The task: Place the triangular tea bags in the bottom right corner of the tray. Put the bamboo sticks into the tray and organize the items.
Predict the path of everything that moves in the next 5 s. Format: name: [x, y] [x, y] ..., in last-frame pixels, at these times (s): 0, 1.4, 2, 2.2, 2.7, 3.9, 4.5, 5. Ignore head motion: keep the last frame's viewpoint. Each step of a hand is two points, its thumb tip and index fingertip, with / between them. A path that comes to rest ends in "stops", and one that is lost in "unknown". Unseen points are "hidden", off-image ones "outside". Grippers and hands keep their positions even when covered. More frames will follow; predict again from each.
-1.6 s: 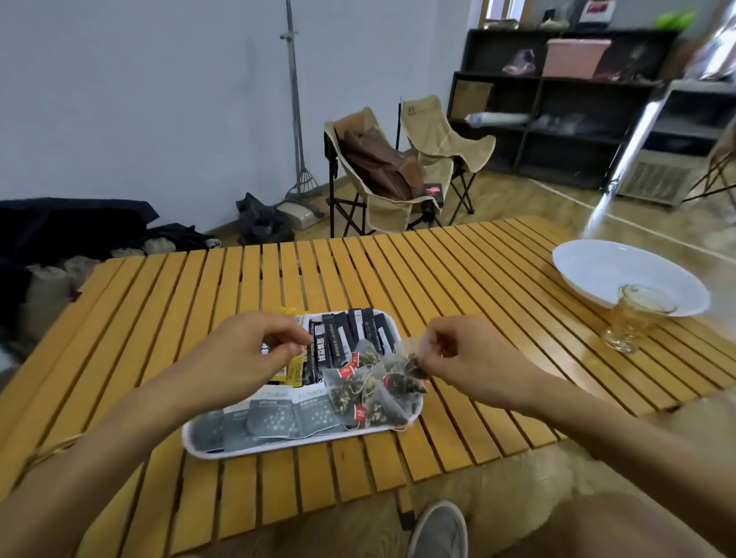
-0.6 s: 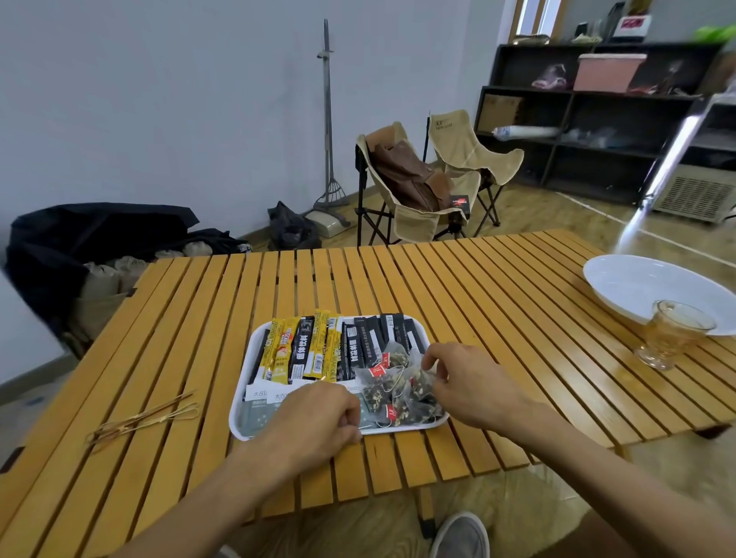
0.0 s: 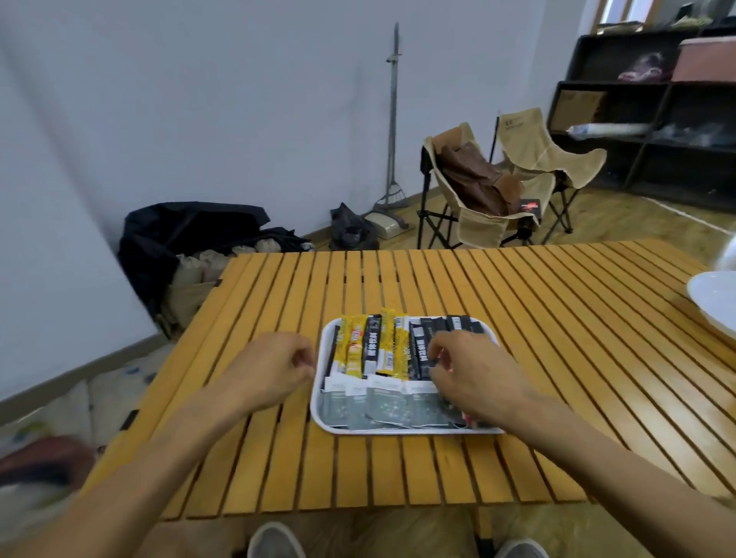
thin bamboo stick: hidden [294, 361] [393, 374] [391, 376] [377, 377] [399, 386] stops
thin bamboo stick: [230, 394] [230, 394] [230, 394] [230, 394] [254, 381] [404, 390] [406, 400] [406, 400]
thin bamboo stick: hidden hidden [236, 386] [236, 386] [236, 386] [236, 386] [236, 386] [258, 375]
left hand: [311, 367]/[309, 369] [275, 353]/[281, 359] [372, 374]/[371, 379] [371, 372]/[371, 375] [248, 376]/[254, 373] [368, 377]/[376, 377] [373, 390]/[374, 388] [263, 372]/[263, 368]
right hand: [438, 361]/[429, 358] [313, 358]/[309, 363] [416, 367]/[410, 376] [405, 380]/[408, 378] [411, 380]/[414, 380] [429, 373]/[424, 371] [438, 371]/[428, 369] [408, 358]/[405, 364]

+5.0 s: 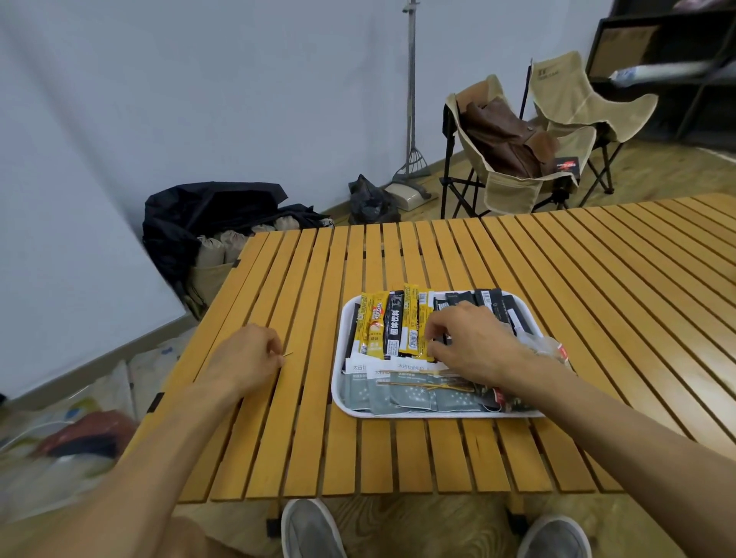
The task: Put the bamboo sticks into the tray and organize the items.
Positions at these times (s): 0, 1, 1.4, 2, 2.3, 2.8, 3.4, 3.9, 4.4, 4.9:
thin bamboo stick: [276, 358] [410, 332] [429, 324] [407, 363] [407, 371] [408, 371] [408, 373] [407, 375] [445, 377] [445, 377]
left hand: [282, 354]/[282, 349] [379, 321]/[382, 322] [390, 325]/[392, 319] [370, 360]/[370, 370] [372, 363]/[369, 372] [380, 362]/[374, 363] [379, 367]/[374, 360] [380, 368]/[373, 362] [489, 323]/[485, 317] outside
right hand: [434, 337]/[431, 344] [423, 346]/[426, 346] [416, 334]/[416, 336] [444, 362]/[446, 368] [443, 365]/[443, 373] [442, 367]/[444, 377] [442, 367]/[444, 377] [440, 367]/[441, 374] [543, 324]/[543, 330] outside

